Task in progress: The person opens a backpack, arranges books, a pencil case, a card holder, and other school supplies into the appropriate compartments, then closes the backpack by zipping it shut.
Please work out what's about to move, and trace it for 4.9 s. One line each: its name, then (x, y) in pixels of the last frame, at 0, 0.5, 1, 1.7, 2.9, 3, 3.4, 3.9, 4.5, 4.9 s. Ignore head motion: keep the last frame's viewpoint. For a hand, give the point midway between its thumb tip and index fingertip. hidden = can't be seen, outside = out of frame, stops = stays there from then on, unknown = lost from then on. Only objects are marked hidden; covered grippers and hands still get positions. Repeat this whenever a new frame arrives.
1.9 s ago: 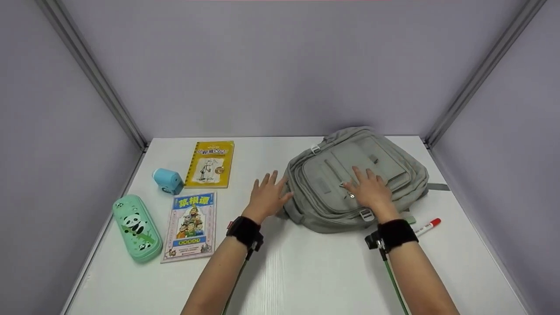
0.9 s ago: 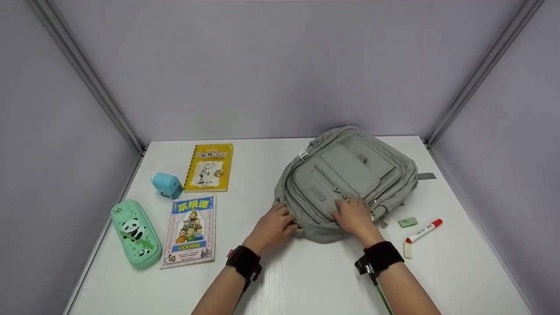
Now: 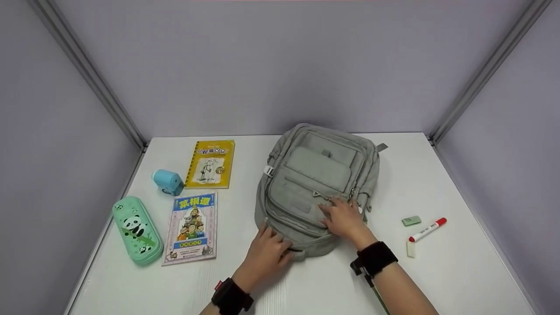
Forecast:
gray backpack: (317, 188) (295, 193) (286, 186) stops
left hand: (290, 250) (296, 264) (295, 234) (283, 216) stops
right hand: (319, 213) (309, 213) (303, 200) (345, 178) (334, 180) (335, 181) (339, 182) (338, 189) (341, 204) (338, 218)

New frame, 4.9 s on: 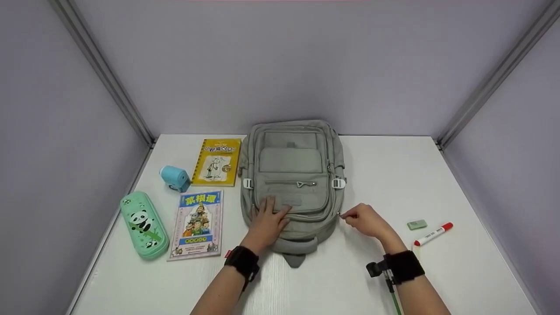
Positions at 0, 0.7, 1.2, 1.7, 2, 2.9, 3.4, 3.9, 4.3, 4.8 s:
left hand: (288, 213) (289, 213) (289, 214) (294, 221) (307, 237) (307, 241) (306, 238) (302, 238) (292, 239) (272, 241)
right hand: (343, 219) (328, 234) (317, 243) (311, 241) (311, 242) (305, 245) (312, 231) (314, 232) (315, 231) (319, 229)

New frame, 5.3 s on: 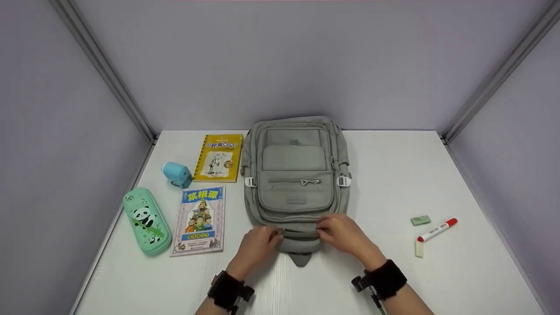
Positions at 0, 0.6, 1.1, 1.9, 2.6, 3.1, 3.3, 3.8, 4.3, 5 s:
left hand: (280, 237) (277, 234) (276, 233) (254, 223) (241, 205) (238, 194) (238, 190) (238, 184) (238, 183) (288, 208)
right hand: (316, 230) (301, 232) (302, 231) (309, 213) (311, 202) stops

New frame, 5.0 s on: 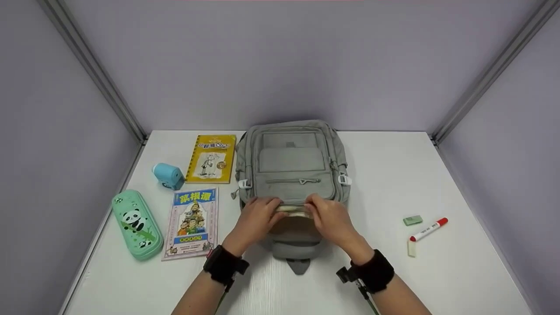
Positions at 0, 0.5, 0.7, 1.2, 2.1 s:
left hand: (283, 209) (273, 189) (270, 177) (265, 167) (242, 159)
right hand: (304, 205) (315, 185) (317, 184) (321, 180) (325, 154)

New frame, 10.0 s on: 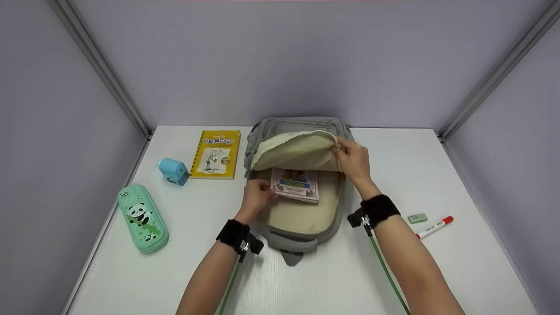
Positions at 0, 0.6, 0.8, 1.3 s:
left hand: (274, 190) (271, 191) (268, 193) (230, 181)

